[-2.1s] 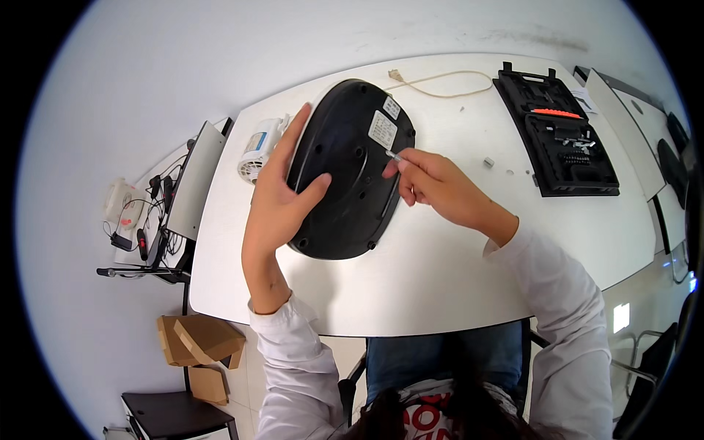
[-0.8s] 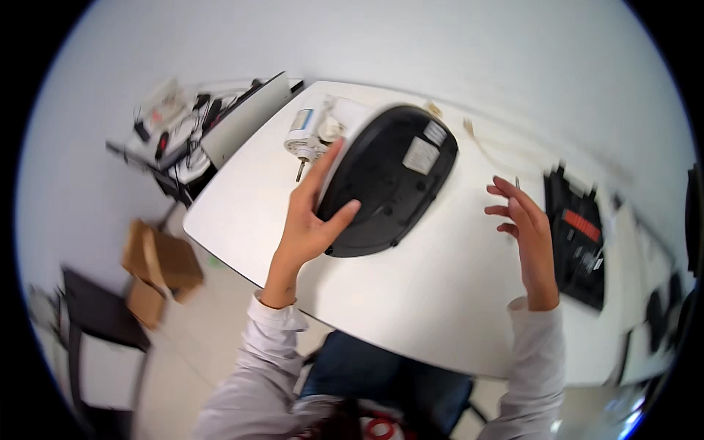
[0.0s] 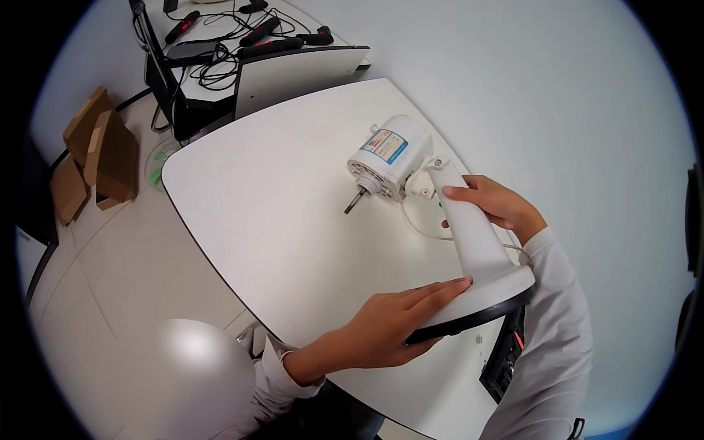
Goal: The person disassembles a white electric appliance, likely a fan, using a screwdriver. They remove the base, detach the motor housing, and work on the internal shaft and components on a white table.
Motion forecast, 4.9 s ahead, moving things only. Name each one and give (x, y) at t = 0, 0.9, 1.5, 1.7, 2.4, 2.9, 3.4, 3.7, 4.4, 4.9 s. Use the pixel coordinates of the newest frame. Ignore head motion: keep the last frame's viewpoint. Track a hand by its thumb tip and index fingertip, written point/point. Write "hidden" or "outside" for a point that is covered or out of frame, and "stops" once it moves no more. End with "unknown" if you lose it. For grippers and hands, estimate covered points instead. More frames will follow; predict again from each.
white table fan body without blades: (462, 225) (516, 284) (492, 321) (495, 320) (506, 265) (506, 261) (504, 245) (504, 242) (473, 252) (465, 260)
left hand: (433, 338)/(462, 281) (439, 339)/(472, 335) (407, 347)/(433, 353) (408, 345)/(433, 350) (426, 318)/(478, 317) (432, 312)/(479, 302) (434, 301)/(475, 284) (440, 299)/(477, 275) (438, 291)/(458, 248) (439, 289)/(451, 238)
right hand: (445, 186)/(445, 191) (537, 261)/(532, 235) (506, 325)/(521, 291) (507, 322)/(525, 289) (526, 230)/(521, 208) (474, 340)/(478, 331) (431, 337)/(431, 334) stops

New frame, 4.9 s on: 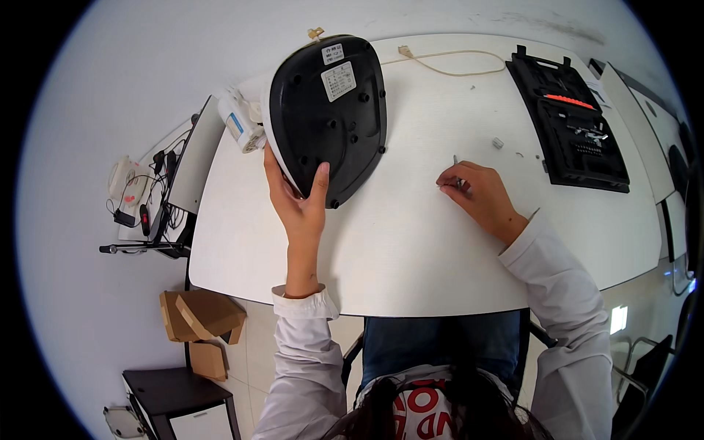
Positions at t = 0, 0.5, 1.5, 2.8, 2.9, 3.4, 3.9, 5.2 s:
white table fan body without blades: (313, 121) (326, 124) (257, 142) (216, 157) (218, 156) (253, 162) (252, 163) (213, 145)
small metal screwdriver: (456, 164) (461, 165) (466, 178) stops
left hand: (329, 162)/(274, 131) (303, 154)/(264, 126) (210, 194)/(200, 151) (185, 215)/(181, 171) (188, 216)/(182, 171) (226, 233)/(216, 180) (226, 234)/(215, 180) (175, 216)/(176, 185)
right hand: (446, 187)/(444, 183) (447, 191)/(449, 185) (455, 202)/(452, 196) (466, 194)/(461, 189) (466, 195)/(461, 190) (464, 196)/(460, 190) (463, 198)/(461, 192) (459, 193)/(455, 187)

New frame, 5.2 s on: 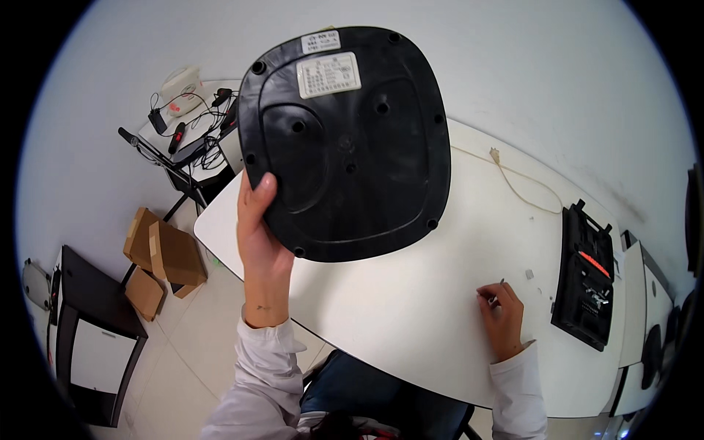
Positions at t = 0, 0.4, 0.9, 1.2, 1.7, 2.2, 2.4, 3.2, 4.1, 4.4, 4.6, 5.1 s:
white table fan body without blades: (344, 143) (400, 168) (420, 171) (425, 156) (436, 161) (462, 174) (496, 185) (499, 238) (492, 209) (485, 206) (485, 206) (484, 214)
small metal screwdriver: (498, 289) hidden hidden hidden hidden hidden (534, 211) (530, 266) (526, 237) stops
left hand: (264, 178)/(277, 147) (383, 211)/(357, 155) (443, 250)/(434, 186) (450, 242)/(445, 181) (406, 155)/(428, 173) (420, 140)/(435, 135) (451, 130)/(461, 122) (517, 211)/(517, 192) (481, 218)/(493, 200) (478, 232)/(484, 206) (478, 238)/(484, 202) (485, 239)/(483, 199)
right hand: (483, 297)/(483, 291) (536, 274)/(531, 271) (574, 161)/(562, 166) (461, 109)/(469, 127) (449, 146)/(456, 163) (479, 172)/(484, 186) (525, 241)/(526, 246) (503, 274)/(506, 262) (493, 232)/(504, 229) (498, 231)/(507, 226) (495, 226)/(506, 222) (498, 232)/(508, 224)

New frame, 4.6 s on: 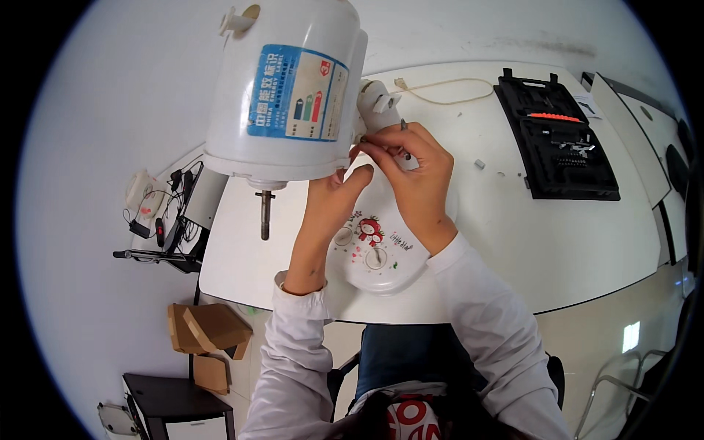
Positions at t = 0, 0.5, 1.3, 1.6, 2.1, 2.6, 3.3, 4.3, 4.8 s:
small metal screwdriver: (405, 134) (406, 137) (399, 130) (410, 132) (393, 156) (387, 148) (380, 142) (373, 140) (378, 143)
left hand: (367, 167)/(357, 135) (367, 164)/(356, 133) (371, 174)/(359, 134) (366, 164)/(355, 136) (349, 162)/(319, 131) (349, 158)/(316, 132) (347, 154)/(310, 125) (350, 155)/(315, 126) (346, 156)/(322, 134)
right hand: (368, 148)/(374, 138) (375, 150)/(375, 139) (369, 149)/(378, 147) (389, 152)/(386, 147) (396, 160)/(405, 154) (398, 162)/(402, 155) (389, 149)/(399, 151) (399, 152)/(406, 144) (375, 136)/(381, 164)

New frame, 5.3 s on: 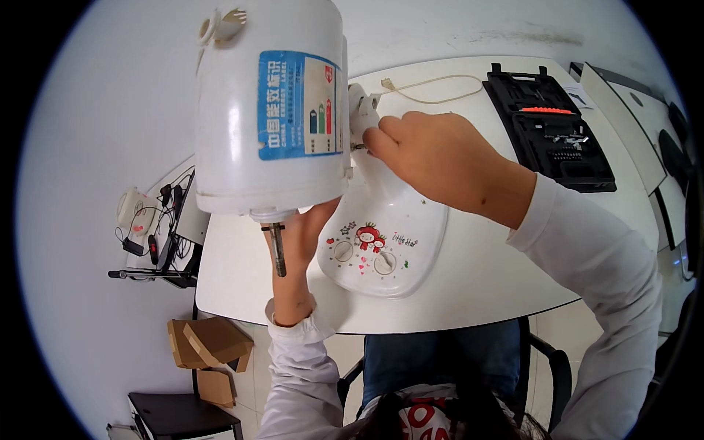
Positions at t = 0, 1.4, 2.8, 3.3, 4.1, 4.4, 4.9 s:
white table fan body without blades: (347, 152) (339, 156) (323, 161) (320, 160) (317, 166) (318, 161) (321, 159)
small metal screwdriver: (361, 146) (350, 145) (345, 152) hidden hidden (360, 152) (341, 159)
small metal screw: (353, 146) (343, 145) (337, 151) (337, 148) (338, 154) (341, 147) (342, 149)
left hand: (340, 185)/(310, 158) (261, 213)/(239, 153) (262, 218)/(241, 161) (258, 217)/(236, 162) (253, 217)/(234, 163) (223, 230)/(216, 172) (229, 236)/(206, 170)
right hand: (395, 151)/(392, 142) (384, 152)/(382, 143) (377, 155)/(379, 150) (349, 154)/(369, 161) (359, 163)/(372, 159) (353, 150)/(362, 176) (377, 158)/(375, 149)

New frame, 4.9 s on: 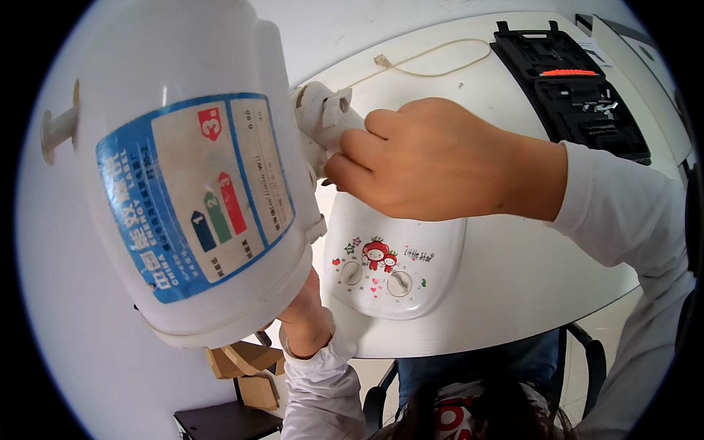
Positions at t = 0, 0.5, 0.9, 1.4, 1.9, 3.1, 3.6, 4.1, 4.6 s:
white table fan body without blades: (303, 187) (302, 180) (291, 175) (287, 172) (284, 181) (372, 140) (405, 126) (407, 125) (314, 169)
small metal screw: (325, 170) (327, 171) (318, 184) (316, 190) (324, 185) hidden hidden hidden hidden
left hand: (208, 315)/(175, 228) (228, 341)/(155, 229) (246, 367)/(171, 229) (239, 367)/(184, 216) (243, 373)/(160, 225) (391, 297)/(322, 232) (450, 301)/(447, 254) (454, 295)/(450, 256) (417, 318)/(419, 279)
right hand: (375, 170)/(370, 161) (392, 163)/(381, 152) (386, 173)/(373, 171) (381, 177)/(371, 177) (378, 171)/(371, 169) (397, 137)/(381, 126) (441, 121)/(438, 101) (433, 51)/(430, 49) (348, 163)/(346, 186)

